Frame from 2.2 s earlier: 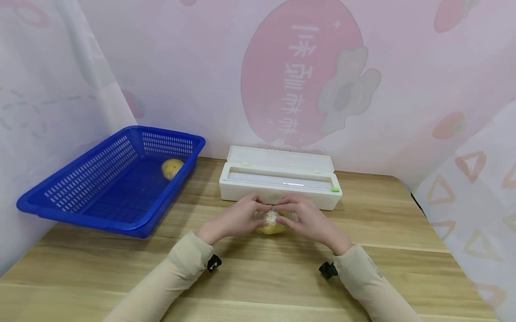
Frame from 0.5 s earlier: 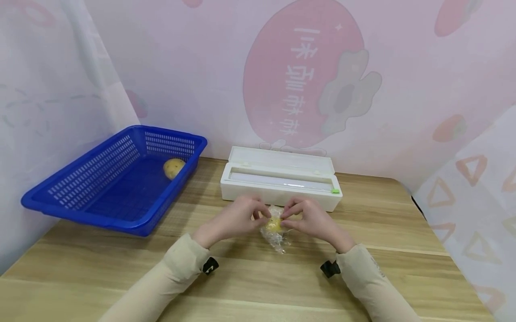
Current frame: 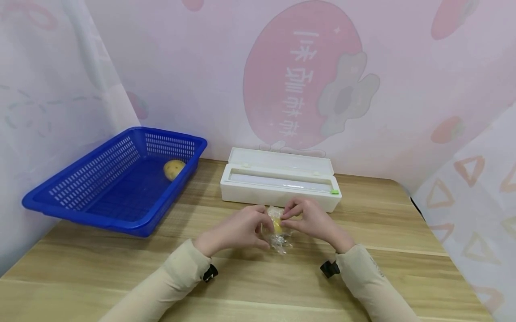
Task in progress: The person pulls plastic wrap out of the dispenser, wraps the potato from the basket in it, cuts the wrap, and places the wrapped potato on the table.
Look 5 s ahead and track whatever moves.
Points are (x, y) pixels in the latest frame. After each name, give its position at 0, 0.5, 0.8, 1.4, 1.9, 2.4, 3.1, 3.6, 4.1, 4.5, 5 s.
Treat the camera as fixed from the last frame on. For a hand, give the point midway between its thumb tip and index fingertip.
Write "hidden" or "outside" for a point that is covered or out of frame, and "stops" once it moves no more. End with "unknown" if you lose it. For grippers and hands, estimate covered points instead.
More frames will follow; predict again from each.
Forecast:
left hand: (262, 240) (260, 229) (259, 223) (262, 225) (259, 225) (257, 224) (265, 221) stops

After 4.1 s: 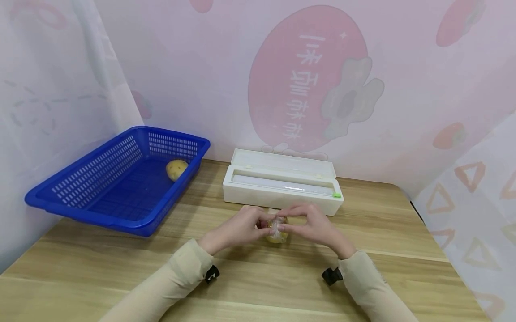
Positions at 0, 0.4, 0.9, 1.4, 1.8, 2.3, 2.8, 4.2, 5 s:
plastic-wrapped potato: (277, 231) (277, 230) (277, 230) (277, 229) (277, 229) (276, 228) (276, 227) (274, 224) (273, 221)

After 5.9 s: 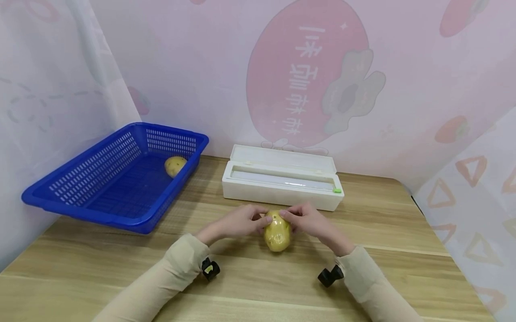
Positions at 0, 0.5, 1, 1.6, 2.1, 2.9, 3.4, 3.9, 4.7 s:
plastic-wrapped potato: (277, 233) (278, 230) (277, 229) (277, 230) (276, 230) (277, 231) (276, 232) (277, 232) (287, 225)
left hand: (265, 216) (267, 227) (267, 230) (266, 231) (265, 232) (264, 234) (262, 230) (255, 223) (256, 217)
right hand: (270, 215) (271, 215) (270, 226) (270, 227) (270, 229) (271, 232) (271, 229) (268, 228) (276, 224)

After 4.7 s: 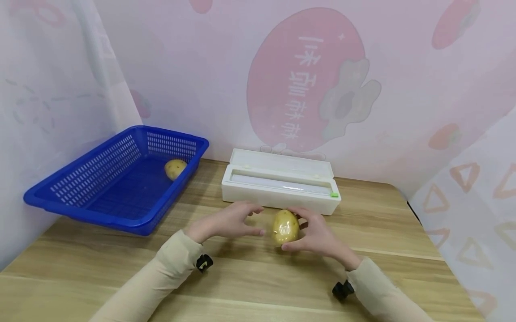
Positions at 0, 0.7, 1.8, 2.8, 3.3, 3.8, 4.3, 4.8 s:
plastic-wrapped potato: (285, 228) (335, 227) (358, 216) (353, 213) (353, 214) (349, 218) stops
left hand: (255, 220) (255, 217) (251, 222) (252, 224) (249, 222) (241, 205) (229, 182) (229, 181)
right hand: (274, 226) (323, 226) (348, 213) (343, 210) (343, 209) (333, 194) (314, 182) (316, 189)

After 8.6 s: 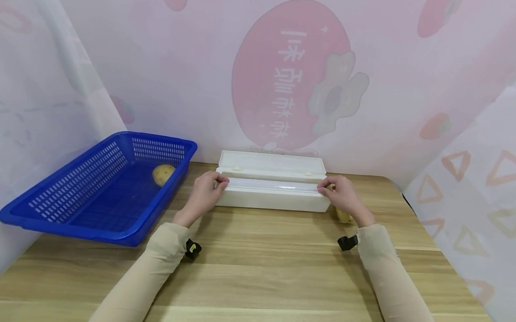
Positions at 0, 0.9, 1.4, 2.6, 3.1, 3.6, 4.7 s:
clear plastic wrap sheet: (273, 185) (273, 185) (273, 186) (273, 185) (274, 184) (274, 179) (277, 159)
left hand: (219, 182) (219, 182) (219, 181) (218, 180) (219, 177) (220, 170) (219, 135)
right hand: (308, 189) (309, 190) (309, 188) (309, 188) (310, 190) (311, 183) (322, 150)

